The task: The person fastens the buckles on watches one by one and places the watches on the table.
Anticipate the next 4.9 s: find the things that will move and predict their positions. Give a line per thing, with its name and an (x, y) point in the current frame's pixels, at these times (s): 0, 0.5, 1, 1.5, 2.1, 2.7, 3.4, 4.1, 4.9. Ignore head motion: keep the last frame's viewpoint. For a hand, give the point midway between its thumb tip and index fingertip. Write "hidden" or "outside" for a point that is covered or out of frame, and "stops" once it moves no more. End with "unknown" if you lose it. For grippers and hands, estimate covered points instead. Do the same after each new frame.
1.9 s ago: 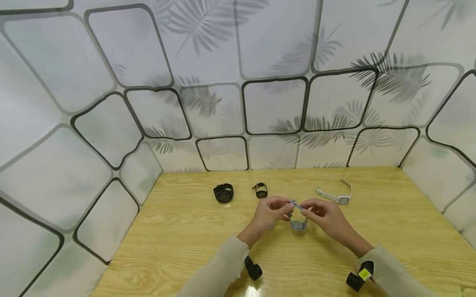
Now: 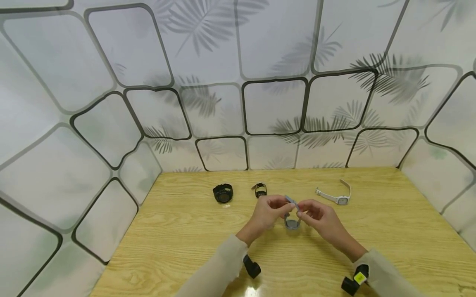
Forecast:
right hand: (297, 209) (298, 212) (296, 212) (295, 212) (303, 197) (297, 198) (301, 196) (305, 196) (303, 199)

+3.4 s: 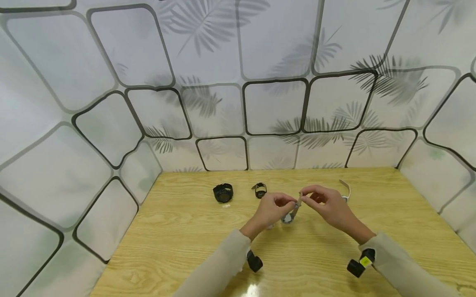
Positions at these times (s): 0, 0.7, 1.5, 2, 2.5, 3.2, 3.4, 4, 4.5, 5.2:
right hand: (301, 196) (305, 196) (302, 199) (299, 201) (303, 198) (299, 199) (299, 197) (299, 198) (300, 201) (303, 205)

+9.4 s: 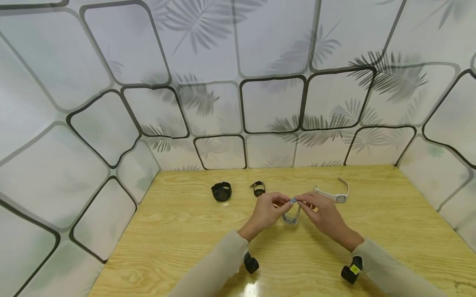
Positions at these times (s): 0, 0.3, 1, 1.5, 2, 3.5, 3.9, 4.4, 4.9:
left hand: (292, 203) (292, 200) (292, 200) (288, 196) (288, 196) (295, 211) (294, 212) (295, 213) (305, 196)
right hand: (297, 201) (297, 199) (298, 200) (294, 205) (295, 204) (299, 207) (299, 209) (299, 209) (315, 198)

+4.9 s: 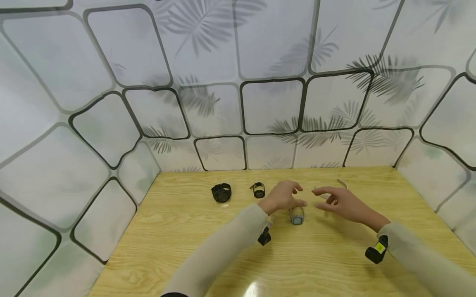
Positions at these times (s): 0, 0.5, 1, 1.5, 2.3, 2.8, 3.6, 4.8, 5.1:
white watch: (342, 184) (336, 198) (340, 199) (344, 200) (342, 198) (341, 201) (345, 200) (338, 202) (337, 203)
left hand: (304, 197) (322, 191) (332, 193) (334, 193) (332, 192) (331, 196) (334, 196) (330, 190) (329, 189)
right hand: (314, 198) (340, 189) (344, 190) (344, 193) (343, 195) (341, 197) (345, 195) (340, 191) (339, 191)

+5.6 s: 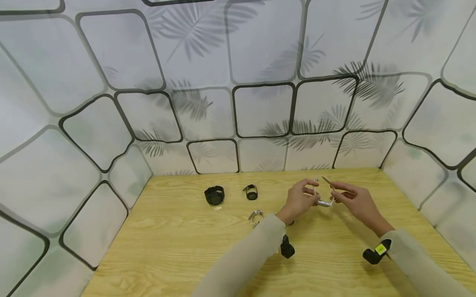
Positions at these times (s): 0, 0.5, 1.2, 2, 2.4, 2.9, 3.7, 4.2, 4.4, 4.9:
white watch: (324, 201) (321, 202) (317, 203) (317, 204) (315, 203) (313, 204) (310, 209) (309, 209) (310, 209) (307, 206)
left hand: (320, 191) (311, 185) (302, 180) (304, 180) (304, 180) (307, 188) (309, 196) (308, 194) (310, 197) (307, 192)
right hand: (331, 187) (329, 190) (326, 189) (331, 189) (327, 190) (322, 193) (314, 197) stops

